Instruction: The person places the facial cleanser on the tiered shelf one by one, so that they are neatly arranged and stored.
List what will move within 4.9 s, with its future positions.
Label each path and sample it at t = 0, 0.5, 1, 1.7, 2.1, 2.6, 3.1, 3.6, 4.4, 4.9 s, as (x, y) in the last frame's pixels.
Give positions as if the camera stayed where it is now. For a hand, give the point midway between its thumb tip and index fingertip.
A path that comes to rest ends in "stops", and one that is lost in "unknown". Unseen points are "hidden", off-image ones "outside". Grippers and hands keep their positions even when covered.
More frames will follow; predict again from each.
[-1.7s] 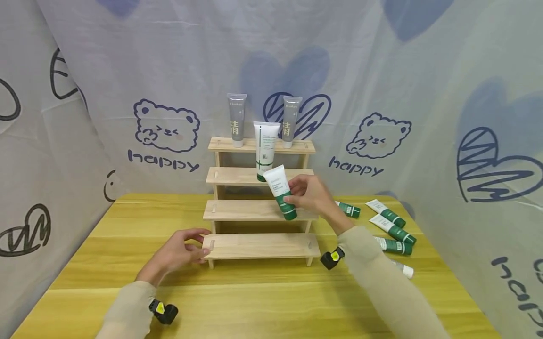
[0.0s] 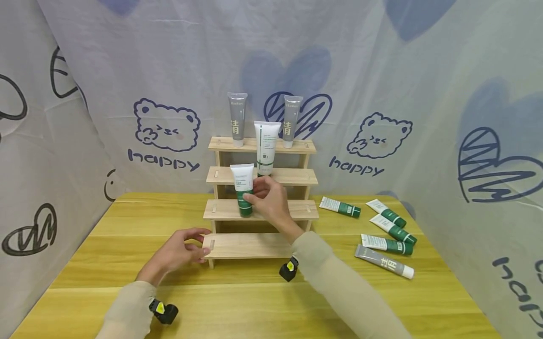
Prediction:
right hand: (248, 189) (244, 190) (243, 191) (242, 192) (244, 192) (276, 192) (327, 213) (356, 232) (380, 248) (381, 256)

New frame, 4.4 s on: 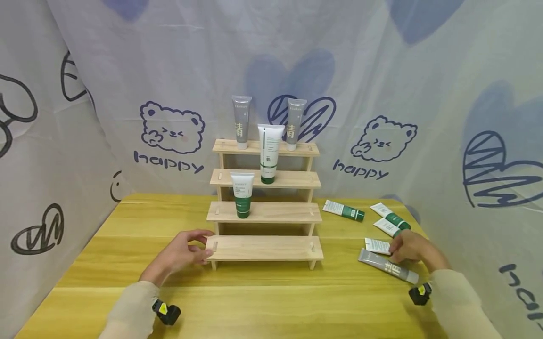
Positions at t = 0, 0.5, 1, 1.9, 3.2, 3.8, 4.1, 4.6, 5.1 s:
gray cleanser tube with white cap: (389, 266) (388, 267) (386, 267) (356, 227) (291, 193) (275, 192) (271, 191) stops
right hand: (384, 252) (384, 260) (382, 262) (350, 228) (290, 196) (275, 195) (271, 195) stops

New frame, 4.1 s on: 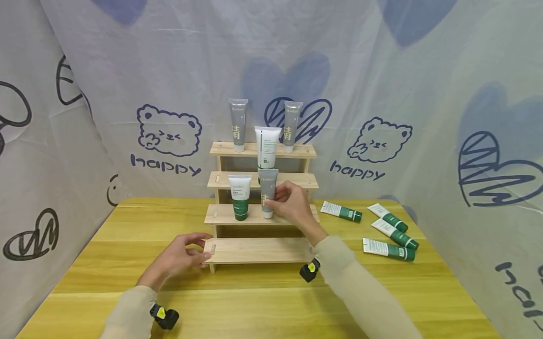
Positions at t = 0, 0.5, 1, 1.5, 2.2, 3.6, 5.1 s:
white and green cleanser tube: (389, 250) (389, 250) (389, 250) (389, 250) (389, 250) (389, 250) (368, 234)
right hand: (268, 196) (267, 197) (266, 199) (266, 200) (291, 196) (378, 243) (364, 227)

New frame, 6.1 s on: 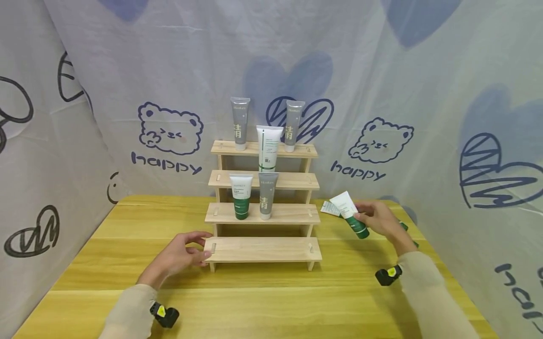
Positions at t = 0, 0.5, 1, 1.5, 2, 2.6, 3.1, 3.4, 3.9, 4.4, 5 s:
white and green cleanser tube: (350, 215) (339, 205) (327, 196) (314, 194) (299, 194) (293, 194) stops
right hand: (347, 208) (335, 199) (326, 191) (314, 188) (300, 188) (294, 189) (293, 190) (292, 191) (295, 193) stops

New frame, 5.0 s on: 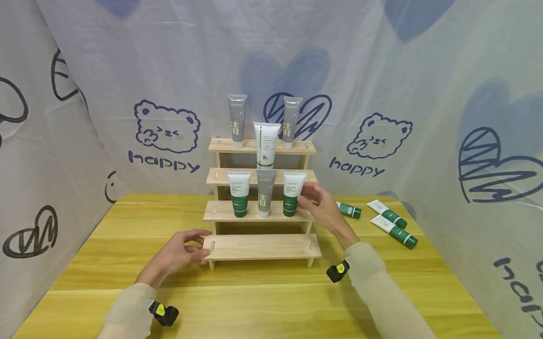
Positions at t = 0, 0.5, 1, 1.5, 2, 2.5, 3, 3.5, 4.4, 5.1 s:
white and green cleanser tube: (345, 210) (345, 210) (345, 210) (338, 208) (338, 211) (341, 212) (343, 207) (343, 200) (332, 206) (310, 217)
right hand: (296, 190) (329, 187) (335, 201) (338, 207) (341, 210) (341, 211) (345, 208) (344, 202) (330, 207) (307, 217)

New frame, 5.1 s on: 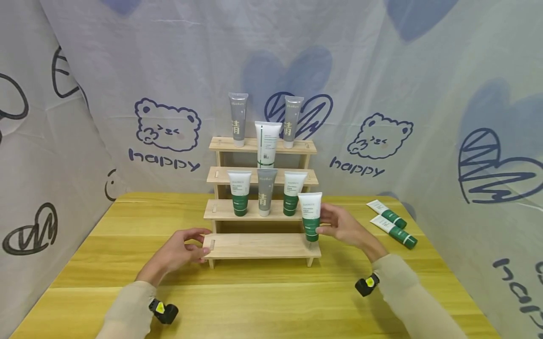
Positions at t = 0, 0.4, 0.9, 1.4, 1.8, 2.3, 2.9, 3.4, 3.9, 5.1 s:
white and green cleanser tube: (311, 217) (298, 220) (280, 223) (264, 227) (253, 228) (246, 229) (240, 231) stops
right hand: (308, 216) (297, 219) (281, 223) (264, 226) (255, 227) (247, 228) (242, 231) (242, 233) (252, 231) (378, 215)

